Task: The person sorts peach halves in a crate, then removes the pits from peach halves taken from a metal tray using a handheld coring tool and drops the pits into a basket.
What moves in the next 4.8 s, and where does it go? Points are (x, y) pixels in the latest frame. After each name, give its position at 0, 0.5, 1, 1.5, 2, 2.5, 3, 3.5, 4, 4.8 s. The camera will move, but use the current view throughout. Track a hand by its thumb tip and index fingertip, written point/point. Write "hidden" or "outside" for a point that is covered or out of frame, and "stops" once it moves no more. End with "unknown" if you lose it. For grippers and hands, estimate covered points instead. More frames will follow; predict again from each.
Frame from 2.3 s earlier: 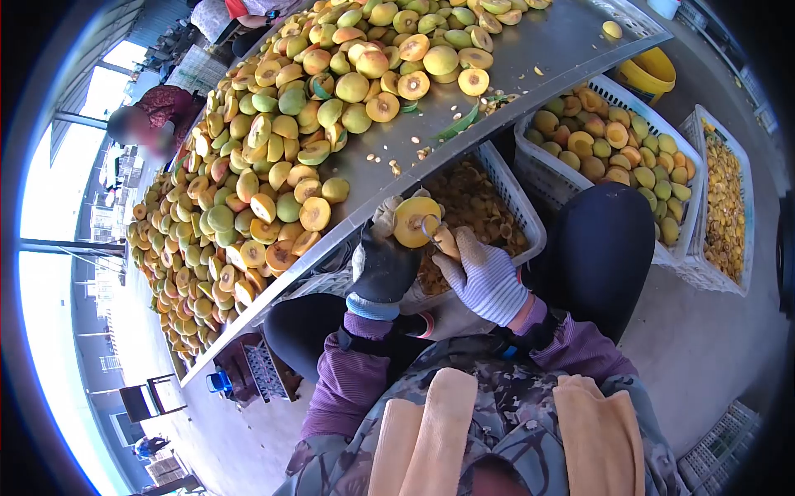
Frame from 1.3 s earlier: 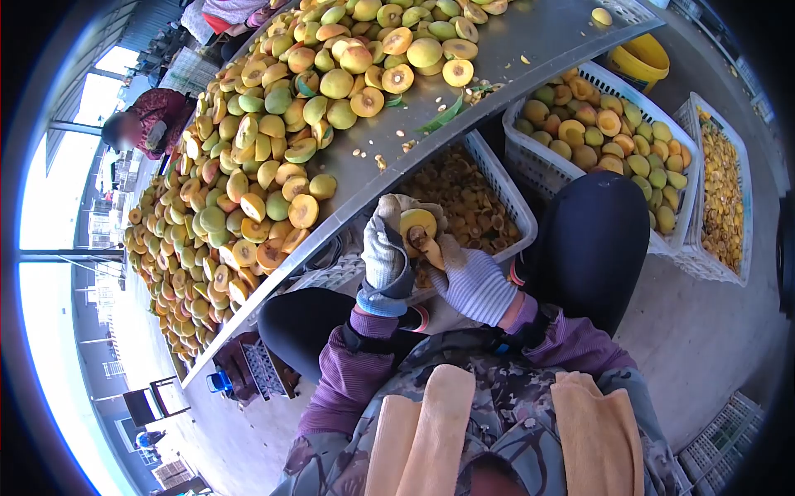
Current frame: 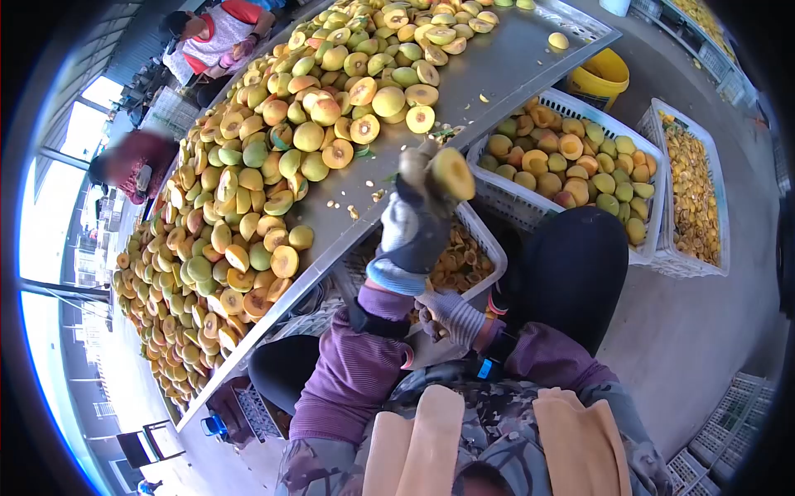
wooden-handled coring tool: (426, 312) (423, 280) (404, 274) (407, 274) (406, 284) (407, 297) (405, 300) (429, 310) (429, 275) (411, 270)
peach half: (301, 237) (304, 236) (350, 248) (385, 261) (393, 269) (397, 275) (393, 269) (476, 177) hidden hidden
peach half: (284, 260) (284, 260) (284, 260) (284, 260) (284, 260) (284, 260) (284, 260) (284, 260) (289, 266) (392, 256)
left hand: (445, 173)/(435, 153) (301, 253)/(302, 220) (334, 256)/(343, 227) (379, 266)/(387, 240) (357, 246)/(399, 253) (367, 254)/(400, 267) (351, 238)/(400, 252) (438, 203)/(417, 166) (281, 268)/(287, 240) (359, 248)/(387, 230)
right hand: (416, 288)/(422, 307) (416, 286)/(420, 302) (401, 295)/(412, 272) (402, 291)/(416, 274) (405, 302)/(414, 284) (402, 318)/(397, 297) (403, 323)/(413, 341) (423, 283)/(424, 299) (420, 280)/(423, 297) (409, 288)/(423, 270)

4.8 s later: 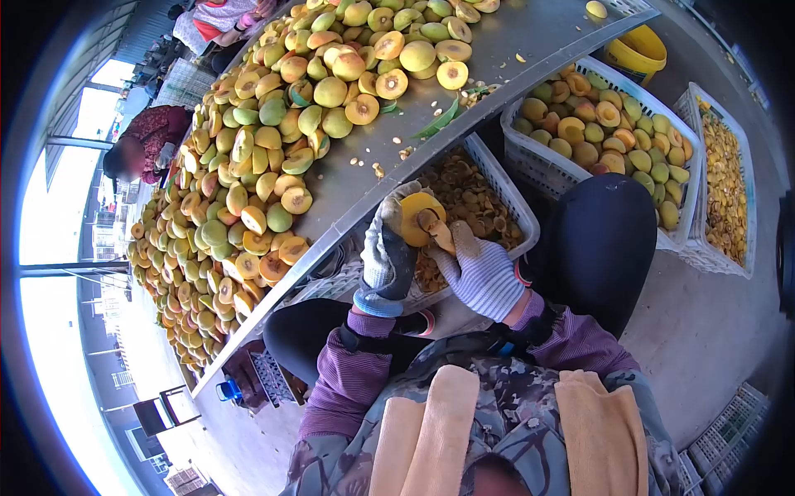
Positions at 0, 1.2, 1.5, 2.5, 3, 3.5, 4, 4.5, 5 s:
wooden-handled coring tool: (441, 234) (446, 259) (453, 259) (448, 226) (428, 233) (435, 242) (431, 264) (438, 267) (441, 264)
peach half: (421, 218) (412, 214) (380, 213) hidden hidden hidden hidden hidden hidden
peach half: (330, 92) (330, 92) (330, 92) (322, 162) (406, 212) (420, 222) (423, 235) (434, 237) (438, 233)
left hand: (384, 208)/(416, 189) (358, 197)/(412, 185) (349, 203)/(373, 184) (319, 162)/(326, 155) (410, 228)/(391, 197) (384, 210)/(412, 199) (389, 208)/(431, 217) (396, 211)/(443, 220) (413, 214)/(443, 221)
right hand: (438, 254)/(454, 235) (451, 271)/(453, 297) (448, 256)/(447, 274) (441, 241)/(446, 236) (424, 255)/(439, 230) (433, 261)/(442, 239) (422, 285)/(419, 265) (427, 290)/(414, 289) (427, 283)/(425, 296)

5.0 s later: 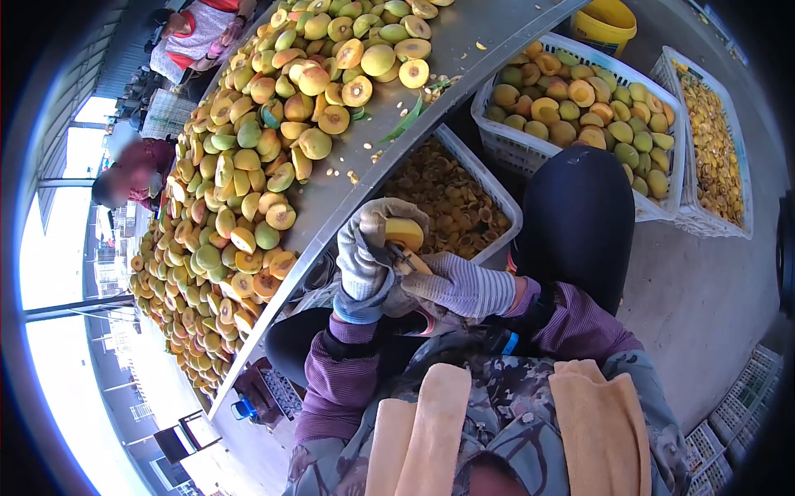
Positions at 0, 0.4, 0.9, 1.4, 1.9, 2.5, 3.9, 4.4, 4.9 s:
wooden-handled coring tool: (415, 263) (407, 267) (419, 249) (448, 257) (447, 227) (425, 231) (326, 130) (324, 134) (329, 124)
peach half: (402, 233) (394, 239) (358, 213) (497, 98) hidden hidden hidden hidden hidden
peach half: (314, 143) (314, 143) (314, 143) (314, 143) (308, 143) (267, 182) (303, 195) (274, 202) (276, 201)
left hand: (371, 218)/(411, 220) (345, 222)/(402, 222) (311, 206)/(354, 181) (461, 85)/(476, 79) (312, 164)/(300, 129) (235, 187)/(274, 169) (313, 208)/(307, 191) (255, 204)/(283, 191) (256, 203)/(283, 190)
right hand: (402, 282)/(405, 296) (397, 286)/(410, 303) (426, 256)/(428, 284) (437, 234)/(442, 254) (438, 230)/(443, 250) (417, 239)/(423, 253) (322, 150)/(331, 145) (320, 153)/(334, 149) (318, 144)/(323, 133)

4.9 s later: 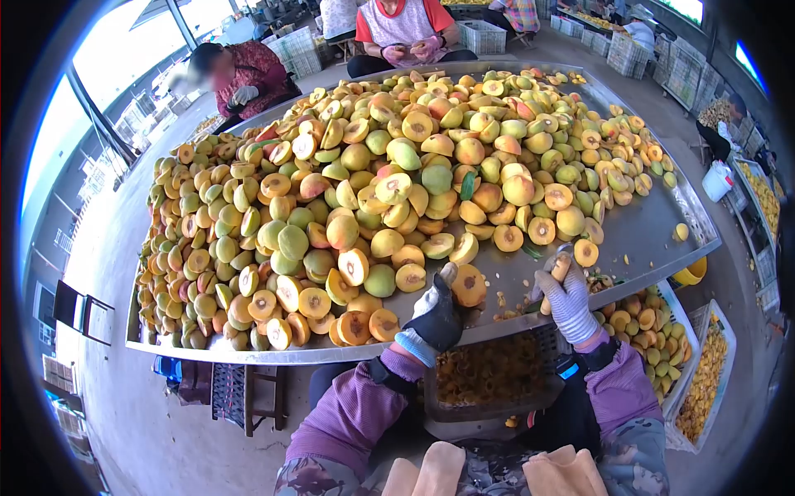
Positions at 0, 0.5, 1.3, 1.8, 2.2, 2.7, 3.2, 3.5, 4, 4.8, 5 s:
wooden-handled coring tool: (559, 269) (543, 278) (539, 284) (538, 286) (537, 288) (537, 285) (536, 287) (537, 288) (536, 288) (558, 278) (545, 271)
left hand: (464, 278)/(473, 278) (461, 282)/(471, 278) (460, 283)/(475, 280) (459, 279)/(473, 282) (447, 273)/(468, 281) (461, 286)/(464, 275) (460, 280)/(470, 278) (460, 279)/(470, 278) (468, 289)/(468, 276) (473, 294)/(469, 277) (467, 296)/(460, 279)
right hand: (538, 274)/(546, 269) (520, 289)/(531, 285) (518, 296)/(525, 283) (516, 297)/(523, 284) (516, 298)/(523, 287) (517, 297)/(523, 284) (517, 297)/(523, 285) (516, 299)/(524, 286) (517, 297)/(525, 287) (527, 283)/(535, 282) (522, 283)/(529, 282)

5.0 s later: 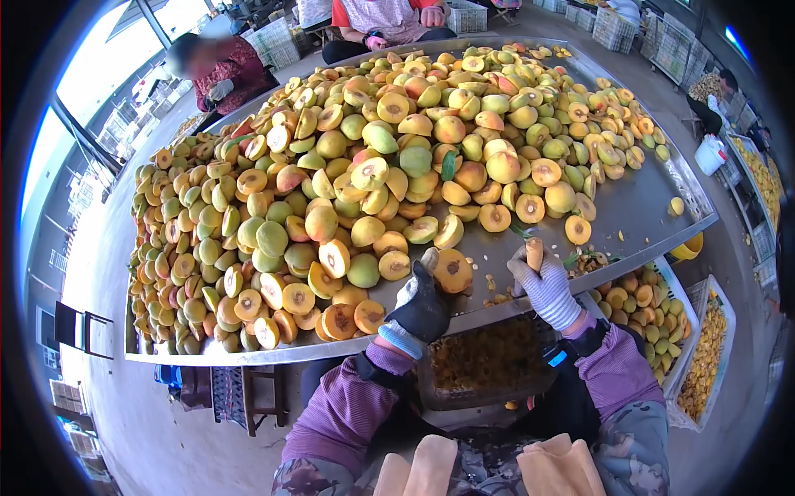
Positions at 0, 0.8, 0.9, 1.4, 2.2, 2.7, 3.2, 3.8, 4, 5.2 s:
wooden-handled coring tool: (534, 253) (483, 285) (482, 285) (479, 285) (466, 308) (481, 335) (521, 375) (559, 370) (548, 371) (522, 352)
peach half: (451, 270) (452, 271) (452, 271) (457, 275) (451, 289) (480, 315) (533, 356) (564, 358) (544, 355) (477, 358)
left hand: (453, 281)/(446, 264) (434, 260)/(450, 255) (425, 254)/(453, 253) (440, 262)/(460, 252) (423, 272)/(454, 261) (464, 302)/(481, 287) (538, 351)/(527, 334) (571, 347)/(561, 348) (553, 337)/(542, 340) (478, 376)/(478, 349)
right hand: (510, 267)/(518, 265) (482, 305)/(495, 283) (480, 305)/(493, 283) (478, 304)/(492, 288) (457, 323)/(470, 309) (469, 351)/(469, 339) (515, 389)/(504, 378) (555, 392)/(538, 394) (544, 392)/(532, 386) (508, 368)/(508, 364)

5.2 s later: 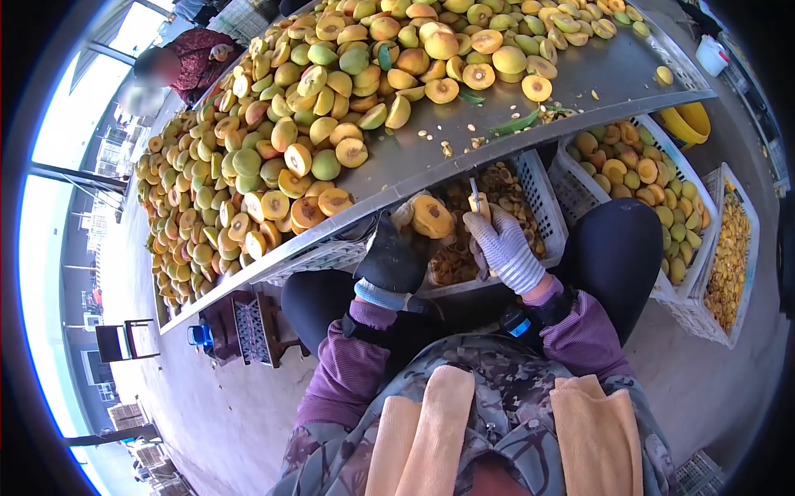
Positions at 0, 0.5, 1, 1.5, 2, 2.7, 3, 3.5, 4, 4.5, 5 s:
wooden-handled coring tool: (479, 206) (486, 203) (494, 195) (450, 233) (444, 243) (457, 228) (443, 243) (446, 243) (443, 252) (443, 256) (455, 264)
peach half: (431, 217) (451, 213) (443, 229) (424, 220) (428, 230) (417, 219) (411, 226) (426, 229) (433, 231) (436, 234) (451, 236)
left hand: (437, 238)/(429, 207) (440, 220)/(441, 197) (458, 256)/(441, 220) (449, 231)/(434, 201) (397, 216)/(429, 207) (442, 242)/(424, 206) (398, 214)/(409, 198) (396, 210)/(419, 196) (404, 215)/(428, 204) (442, 212)/(444, 216) (445, 200)/(447, 203)
right hand: (464, 223)/(469, 223) (471, 223)/(473, 210) (480, 215)/(489, 197) (453, 251)/(462, 230) (447, 261)/(455, 239) (451, 245)/(463, 223) (442, 259)/(453, 237) (446, 259)/(456, 241) (434, 268)/(433, 251) (440, 272)/(440, 252) (439, 272)/(434, 253)

